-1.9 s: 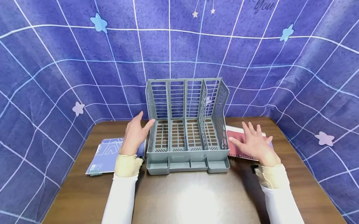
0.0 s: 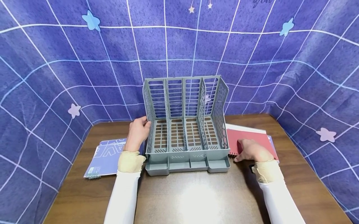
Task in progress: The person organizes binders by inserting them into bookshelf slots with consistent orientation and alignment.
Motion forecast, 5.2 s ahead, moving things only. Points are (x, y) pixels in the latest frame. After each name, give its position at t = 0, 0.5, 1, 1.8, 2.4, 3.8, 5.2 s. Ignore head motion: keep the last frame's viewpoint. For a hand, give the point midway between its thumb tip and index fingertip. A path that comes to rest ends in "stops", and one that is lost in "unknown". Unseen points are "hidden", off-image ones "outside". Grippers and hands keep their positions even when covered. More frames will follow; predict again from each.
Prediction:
dark red notebook: (250, 141) (250, 140) (249, 135) (261, 125) (263, 106) (223, 118) (223, 120)
right hand: (233, 156) (239, 154) (247, 147) (270, 132) (272, 122) (226, 128) (225, 130)

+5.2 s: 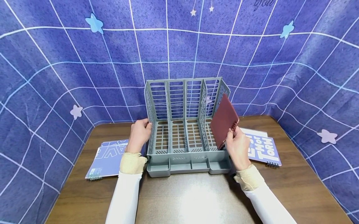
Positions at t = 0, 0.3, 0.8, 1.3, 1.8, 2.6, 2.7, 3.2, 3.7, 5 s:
blue binder with large white lettering: (258, 147) (258, 147) (258, 147) (258, 147) (258, 147) (250, 141) (250, 140) (251, 139) (250, 134) (261, 119)
right hand: (226, 131) (225, 130) (226, 123) (256, 113) (248, 129) (239, 152) (240, 152) (245, 152) (251, 143) (273, 123)

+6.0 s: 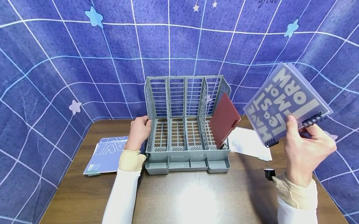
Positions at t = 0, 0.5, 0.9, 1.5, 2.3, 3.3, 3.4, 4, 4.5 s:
blue binder with large white lettering: (284, 103) (278, 101) (261, 103) (234, 111) (223, 120) (220, 122) stops
right hand: (289, 122) (280, 119) (259, 120) (237, 124) (224, 131) (221, 133) (221, 134) (223, 136) (224, 136)

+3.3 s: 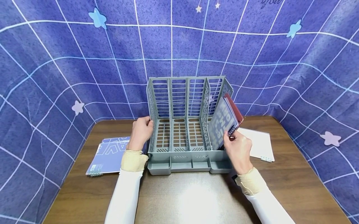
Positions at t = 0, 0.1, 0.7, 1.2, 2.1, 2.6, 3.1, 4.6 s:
right hand: (223, 134) (223, 134) (225, 136) (227, 137) (229, 134) (249, 124) (247, 128) (230, 146)

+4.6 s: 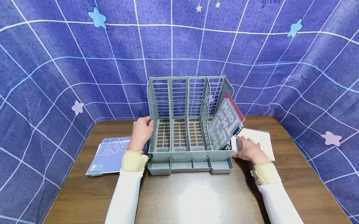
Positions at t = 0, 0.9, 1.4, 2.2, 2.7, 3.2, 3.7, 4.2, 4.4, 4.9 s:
translucent white binder: (254, 141) (255, 145) (256, 144) (248, 136) (259, 125) (265, 121) (279, 111) (290, 101) (289, 101) (260, 108)
right hand: (230, 146) (232, 153) (235, 152) (247, 139) (260, 132) (274, 124) (294, 121) (305, 124) (303, 128) (274, 124)

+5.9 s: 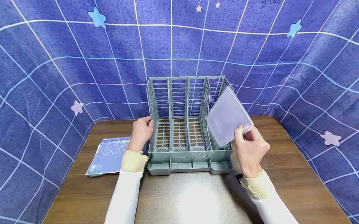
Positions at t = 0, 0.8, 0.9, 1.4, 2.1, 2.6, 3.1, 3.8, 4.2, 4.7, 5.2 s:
translucent white binder: (228, 117) (230, 117) (229, 117) (224, 119) (224, 120) (224, 120) (224, 120) (226, 119) (224, 121) (219, 123) (221, 123)
right hand: (238, 127) (240, 124) (237, 124) (231, 125) (229, 125) (228, 126) (227, 126) (231, 125) (227, 128) (222, 131) (222, 137)

